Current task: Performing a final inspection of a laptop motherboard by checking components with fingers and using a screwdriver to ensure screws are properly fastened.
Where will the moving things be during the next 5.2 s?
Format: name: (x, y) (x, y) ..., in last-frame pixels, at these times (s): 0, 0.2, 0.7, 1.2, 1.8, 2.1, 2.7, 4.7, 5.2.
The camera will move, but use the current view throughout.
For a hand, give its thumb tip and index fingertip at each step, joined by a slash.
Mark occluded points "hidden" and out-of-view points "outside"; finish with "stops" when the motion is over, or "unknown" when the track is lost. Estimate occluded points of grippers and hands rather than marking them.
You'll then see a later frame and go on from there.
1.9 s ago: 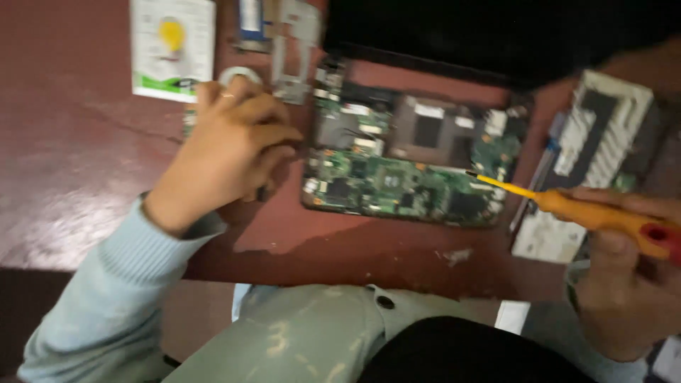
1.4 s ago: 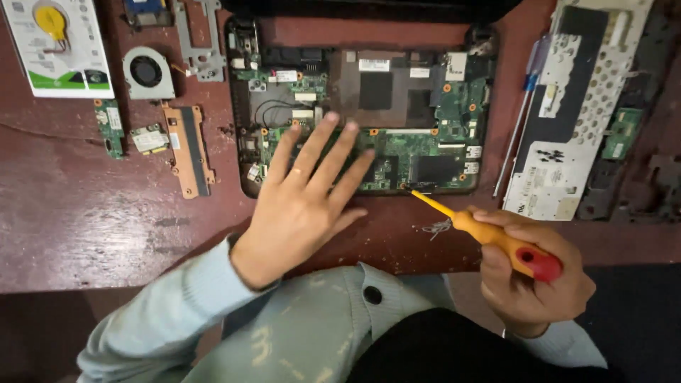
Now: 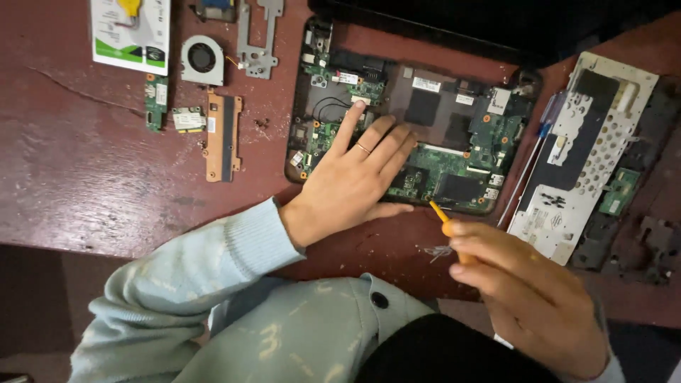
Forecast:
yellow-orange screwdriver with red cap: (452, 231) (469, 222) (479, 217) (476, 222) (490, 217) (481, 219) (489, 217) (573, 169) (654, 110)
left hand: (416, 213)/(413, 135) (431, 227)/(457, 160) (465, 243)/(501, 191) (460, 246)/(471, 215) (459, 230)/(484, 210) (464, 235)/(468, 210) (460, 228)/(479, 210) (258, 116)/(249, 115) (333, 126)/(323, 98)
right hand: (468, 278)/(450, 267) (472, 267)/(479, 237) (484, 240)/(490, 213) (470, 269)/(487, 208) (490, 237)/(497, 210) (478, 242)/(483, 215) (506, 236)/(498, 205) (634, 146)/(591, 154) (668, 108)/outside

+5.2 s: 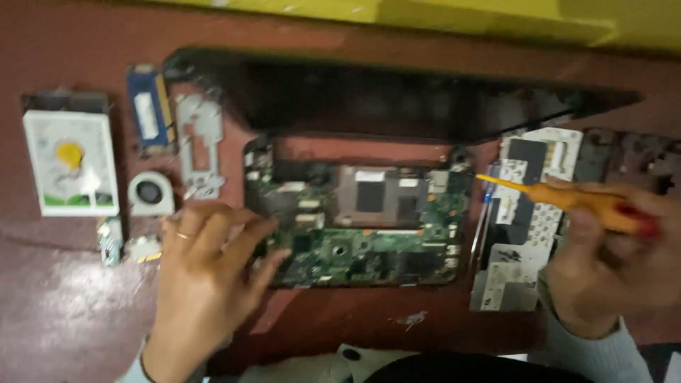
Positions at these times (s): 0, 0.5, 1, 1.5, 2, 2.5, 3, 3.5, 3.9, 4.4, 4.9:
yellow-orange screwdriver with red cap: (575, 200) (541, 191) (533, 192) (516, 173) (535, 181) (530, 194) (531, 172) (538, 169) (541, 168) (550, 177) (610, 257)
left hand: (287, 244)/(273, 222) (359, 255)/(349, 224) (358, 255)/(351, 224) (387, 240)/(383, 216) (526, 206)/(550, 164) (513, 203)/(550, 145) (515, 194)/(527, 161) (512, 188)/(535, 154) (513, 180)/(529, 154) (438, 186)/(461, 154) (437, 224)/(443, 216)
right hand: (584, 203)/(616, 185) (533, 197)/(565, 188) (523, 199)/(551, 195) (545, 203)/(523, 182) (508, 204)/(548, 146) (547, 214)/(533, 178) (513, 199)/(562, 151) (557, 189)/(549, 156) (539, 188)/(563, 141) (520, 186)/(548, 159) (593, 270)/(625, 225)

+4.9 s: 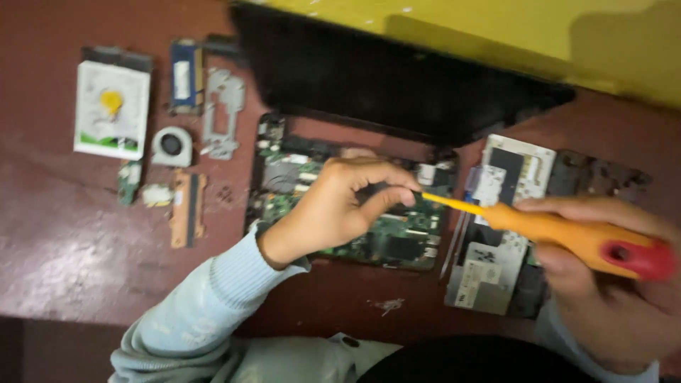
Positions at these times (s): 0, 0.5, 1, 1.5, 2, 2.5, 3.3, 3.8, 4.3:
yellow-orange screwdriver with red cap: (553, 232) (415, 201) (333, 140) (304, 130) (328, 132) (326, 131) (288, 128) (268, 113) (260, 106)
left hand: (414, 194)/(420, 190) (205, 198)/(208, 198) (211, 195)/(207, 190) (250, 154)/(261, 152) (270, 145)/(264, 148) (255, 138)/(271, 142) (255, 137)/(269, 139) (251, 136)/(263, 145) (252, 136)/(271, 143)
right hand: (540, 242)/(566, 206) (414, 200)/(431, 176) (318, 139)/(337, 121) (288, 129)/(306, 114) (316, 134)/(330, 117) (313, 137)/(325, 117) (275, 155)/(291, 105) (254, 133)/(277, 90) (263, 114)/(244, 103)

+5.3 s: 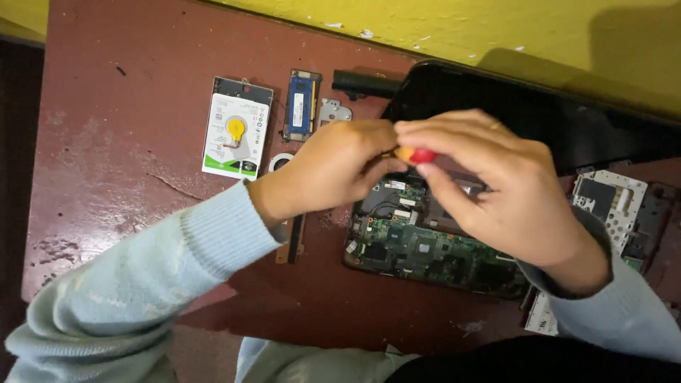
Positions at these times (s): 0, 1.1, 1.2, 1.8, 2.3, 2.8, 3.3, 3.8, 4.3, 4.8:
yellow-orange screwdriver with red cap: (411, 154) (421, 144) (417, 146) (413, 148) (408, 146) (415, 141) (424, 150) (433, 150) stops
left hand: (406, 166)/(401, 160) (361, 150)/(359, 146) (372, 163)/(356, 173) (377, 152)/(362, 142) (375, 150)/(369, 148) (370, 159)/(360, 145) (374, 160)/(360, 146) (373, 160)/(358, 145) (368, 161)/(362, 147) (366, 159)/(365, 148)
right hand: (416, 163)/(402, 136) (410, 146)/(418, 128) (405, 148)/(413, 132) (398, 152)/(403, 136) (393, 144)/(398, 137) (407, 149)/(411, 103) (438, 156)/(424, 142) (445, 155)/(441, 141) (441, 151)/(437, 139) (442, 149)/(439, 135)

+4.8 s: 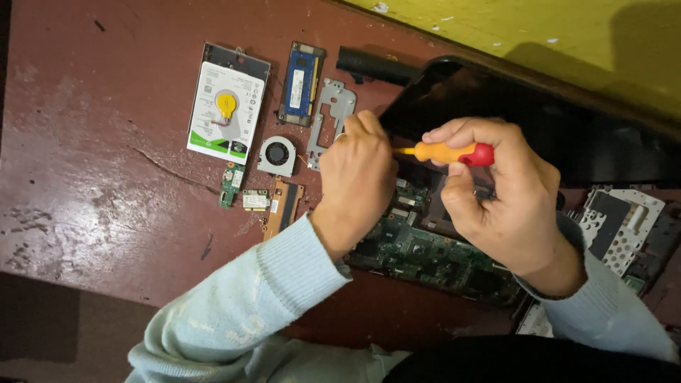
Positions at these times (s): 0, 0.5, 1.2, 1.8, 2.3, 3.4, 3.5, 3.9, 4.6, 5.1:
yellow-orange screwdriver with red cap: (447, 153) (448, 151) (514, 215) (516, 262) (520, 255) (555, 286) (560, 307) (566, 351) (524, 307) (588, 348)
left hand: (370, 150)/(370, 138) (373, 153)/(364, 138) (393, 199)/(392, 154) (313, 208)/(316, 207) (313, 213)/(311, 197) (307, 207)/(306, 203) (345, 257)/(348, 224) (414, 303)/(443, 234) (418, 294)/(430, 223) (367, 281)/(376, 268)
right hand: (457, 157)/(456, 141) (460, 157)/(455, 139) (534, 228)/(536, 215) (549, 280)/(531, 250) (543, 249)/(529, 256) (612, 310)/(579, 279) (619, 336)/(586, 296) (613, 341)/(629, 328) (527, 293)/(538, 276) (641, 361)/(606, 319)

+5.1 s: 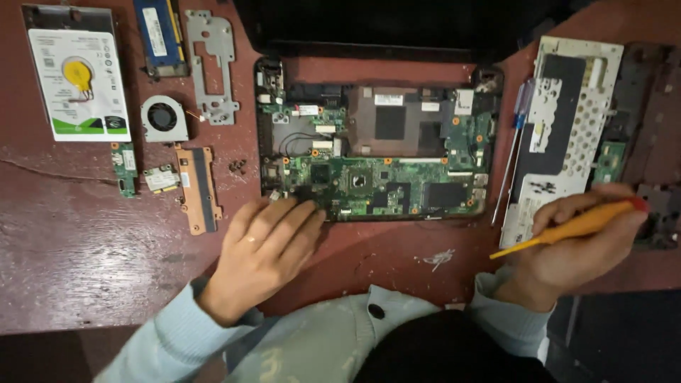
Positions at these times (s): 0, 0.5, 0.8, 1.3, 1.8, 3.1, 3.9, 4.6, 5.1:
yellow-orange screwdriver with red cap: (575, 227) (557, 231) (525, 255) (507, 262) (506, 251) (496, 247) (503, 241) (504, 238) (522, 240)
left hand: (318, 231)/(322, 213) (346, 251)/(355, 227) (405, 241)/(425, 217) (407, 238)/(425, 215) (406, 236)/(424, 213) (472, 254)/(491, 237) (475, 255)/(494, 234) (477, 258)/(488, 231) (413, 229)/(422, 203)
right hand: (632, 217)/(588, 189) (561, 233)/(580, 202) (513, 253)/(557, 244) (492, 257)/(512, 243) (479, 232)/(549, 247) (491, 269)/(552, 219) (502, 263)/(533, 220) (490, 260)/(538, 216) (514, 244)/(555, 221)

